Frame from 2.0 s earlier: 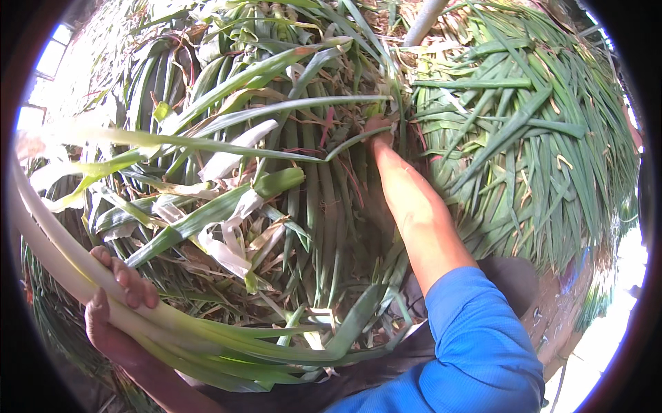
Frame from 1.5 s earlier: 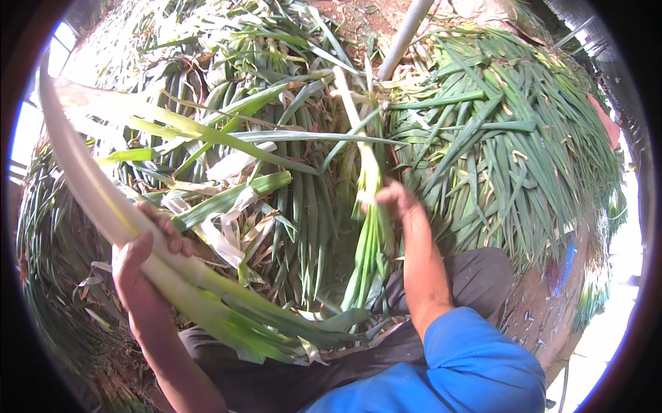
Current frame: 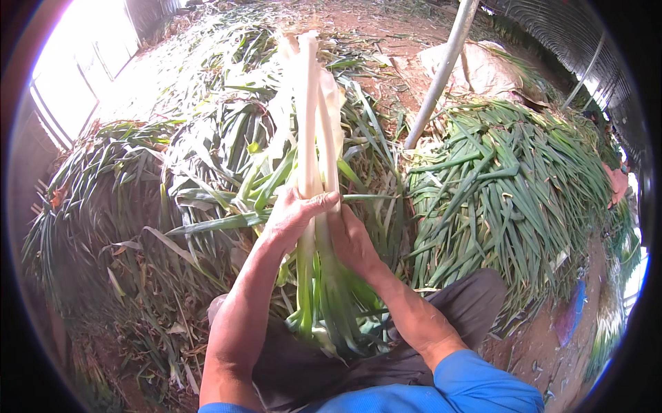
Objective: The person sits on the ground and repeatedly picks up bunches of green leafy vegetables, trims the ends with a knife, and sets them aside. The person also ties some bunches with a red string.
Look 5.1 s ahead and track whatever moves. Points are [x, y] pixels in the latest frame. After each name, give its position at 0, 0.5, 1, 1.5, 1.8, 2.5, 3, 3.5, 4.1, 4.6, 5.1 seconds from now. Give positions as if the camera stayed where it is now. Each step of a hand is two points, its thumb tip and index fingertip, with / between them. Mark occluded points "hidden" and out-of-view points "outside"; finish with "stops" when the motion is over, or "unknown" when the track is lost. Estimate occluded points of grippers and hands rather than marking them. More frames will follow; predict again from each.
bunch of long green onions: [313, 206] [351, 228] [374, 235] [344, 225] [331, 213] [334, 212] [406, 240] [502, 92] [536, 215] hidden outside
handful of pale onion peels: hidden hidden [356, 143] [471, 132] [420, 279] outside hidden hidden hidden hidden hidden
left hand: [334, 194]/[325, 179] [370, 252]/[373, 238] [385, 276]/[391, 257] [364, 238]/[362, 228] [350, 206]/[346, 203] [351, 204]/[346, 201] [415, 256]/[410, 236] [300, 169]/[295, 159] [327, 181]/[329, 177] [305, 168]/[303, 170] [295, 179]/[294, 175]
right hand: [332, 212]/[327, 211] [367, 145]/[433, 98] [397, 100]/[399, 77] [495, 63]/[489, 75] [412, 293]/[413, 291] outside [433, 231]/[429, 226] [576, 112]/[568, 91] [552, 256]/[557, 251] outside [511, 354]/[508, 354]

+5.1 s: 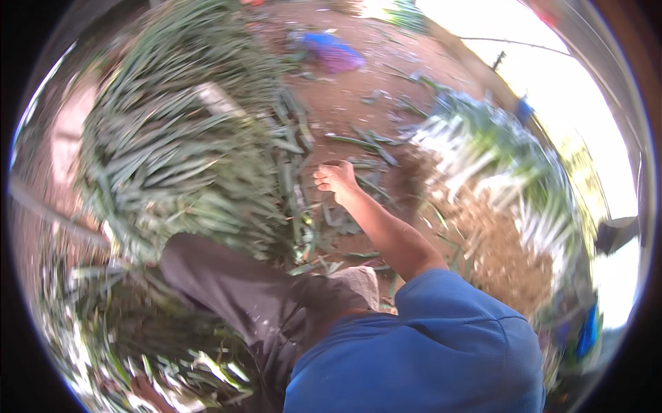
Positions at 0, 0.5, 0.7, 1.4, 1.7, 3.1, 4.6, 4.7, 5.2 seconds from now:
bunch of long green onions: hidden hidden hidden [163, 278] [153, 314] [134, 359] [138, 360] [144, 361] outside
handful of outer onion leaves: hidden hidden hidden hidden hidden hidden [94, 277] [68, 226] [211, 287]
left hand: [135, 372]/[134, 370] [131, 389]/[131, 386] [145, 403]/[140, 399] [157, 398]/[149, 395] [145, 385]/[143, 382] [126, 368]/[110, 364] [153, 358]/[162, 363] [159, 358]/[167, 363] outside
right hand: [319, 167]/[318, 169] [167, 278]/[169, 278] [180, 279]/[183, 276] [174, 297]/[178, 281] [148, 316]/[144, 312] [133, 361]/[137, 361] [24, 229]/[25, 231] unknown

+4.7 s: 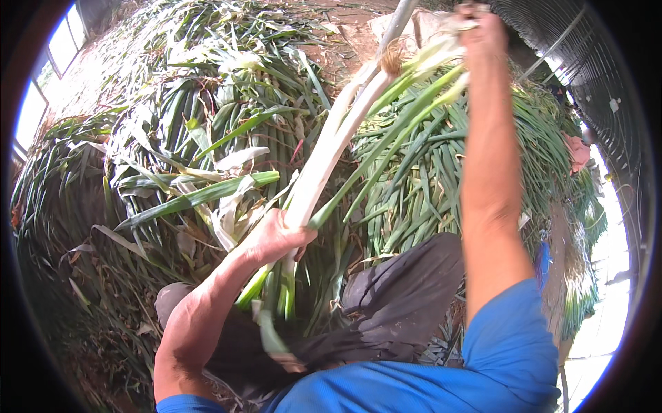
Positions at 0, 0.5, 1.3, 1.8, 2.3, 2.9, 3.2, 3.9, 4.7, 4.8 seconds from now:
bunch of long green onions: [302, 201] [185, 182] [184, 191] [191, 188] [233, 187] [241, 178] [253, 171] [271, 185] [285, 174] [289, 171]
single long green onion: hidden hidden hidden [331, 181] [307, 146] hidden hidden hidden hidden hidden
handful of outer onion leaves: [424, 88] [366, 251] hidden hidden hidden hidden hidden hidden hidden hidden
handful of outer onion leaves: hidden hidden hidden hidden hidden [285, 132] [334, 84] [334, 144] [369, 63] [392, 40]
left hand: [322, 231]/[312, 237] [188, 141]/[186, 150] [174, 167]/[173, 170] [195, 165]/[194, 169] [252, 174]/[251, 168] [252, 157]/[256, 156] [264, 152]/[267, 150] [284, 176]/[292, 155] [298, 157]/[295, 162] [296, 160]/[291, 166]
right hand: [481, 9]/[476, 11] [396, 275]/[392, 272] [317, 179]/[320, 182] [329, 174]/[325, 180] [319, 136]/[303, 128] [270, 148]/[272, 151] [332, 59]/[323, 54] [289, 143]/[282, 129] [379, 18]/[388, 28] outside

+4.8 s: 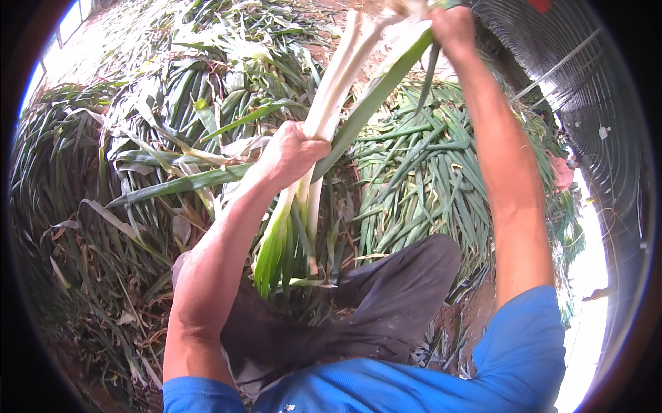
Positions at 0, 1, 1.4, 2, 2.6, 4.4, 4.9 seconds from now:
bunch of long green onions: [307, 160] [241, 158] [240, 154] [236, 161] [275, 148] hidden [542, 173]
handful of outer onion leaves: [412, 52] [452, 316] [377, 27] hidden hidden hidden hidden
green and white onion leaf: hidden hidden hidden [342, 106] [416, 87] hidden hidden
left hand: [316, 149]/[308, 156] [245, 130]/[244, 124] [248, 132]/[252, 120] [248, 137]/[246, 123] [281, 152]/[290, 140] [226, 97]/[224, 97] [239, 113]/[239, 110]
right hand: [434, 11]/[438, 16] [453, 324]/[454, 320] [400, 41]/[396, 42] [373, 49]/[362, 50] [448, 51]/[445, 39] unknown

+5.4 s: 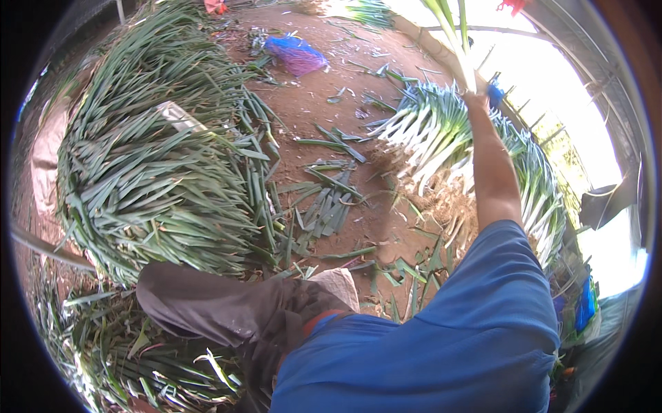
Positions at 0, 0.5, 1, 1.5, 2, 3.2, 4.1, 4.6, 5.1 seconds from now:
bunch of long green onions: [462, 62] [427, 136] hidden hidden hidden hidden hidden hidden hidden
clump of loose onion leaves: outside outside outside outside outside [272, 411] outside [107, 337] [164, 300]
left hand: [122, 393]/[122, 393] outside outside unknown
right hand: [466, 91]/[475, 95] [275, 181]/[275, 181] [154, 351]/[139, 339] [146, 410]/[121, 394] [236, 411]/[214, 410] [284, 410]/outside outside [86, 310]/[86, 310] [168, 297]/[164, 288]

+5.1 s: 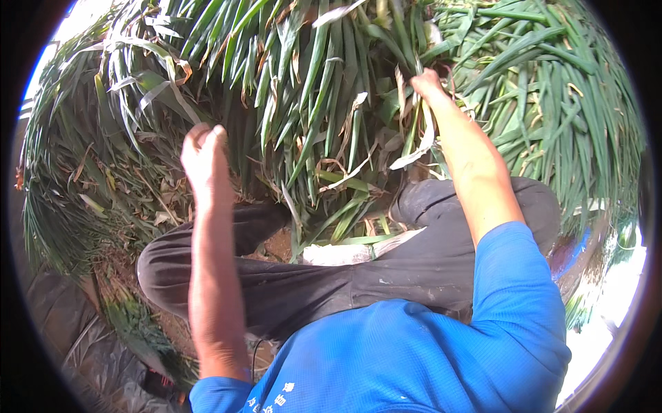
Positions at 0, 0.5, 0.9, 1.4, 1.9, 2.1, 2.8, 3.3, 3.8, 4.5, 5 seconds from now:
clump of loose onion leaves: [414, 83] [387, 133] [365, 185] [421, 143] hidden hidden [451, 190] [433, 175] [429, 150] hidden hidden
left hand: [220, 135]/[212, 131] [340, 218]/[336, 211] [355, 188]/[359, 186] [432, 155]/[431, 150] [579, 25]/outside unknown
right hand: [404, 77]/[412, 72] [377, 126]/[399, 112] [356, 174]/[355, 162] [410, 128]/[404, 122] outside unknown

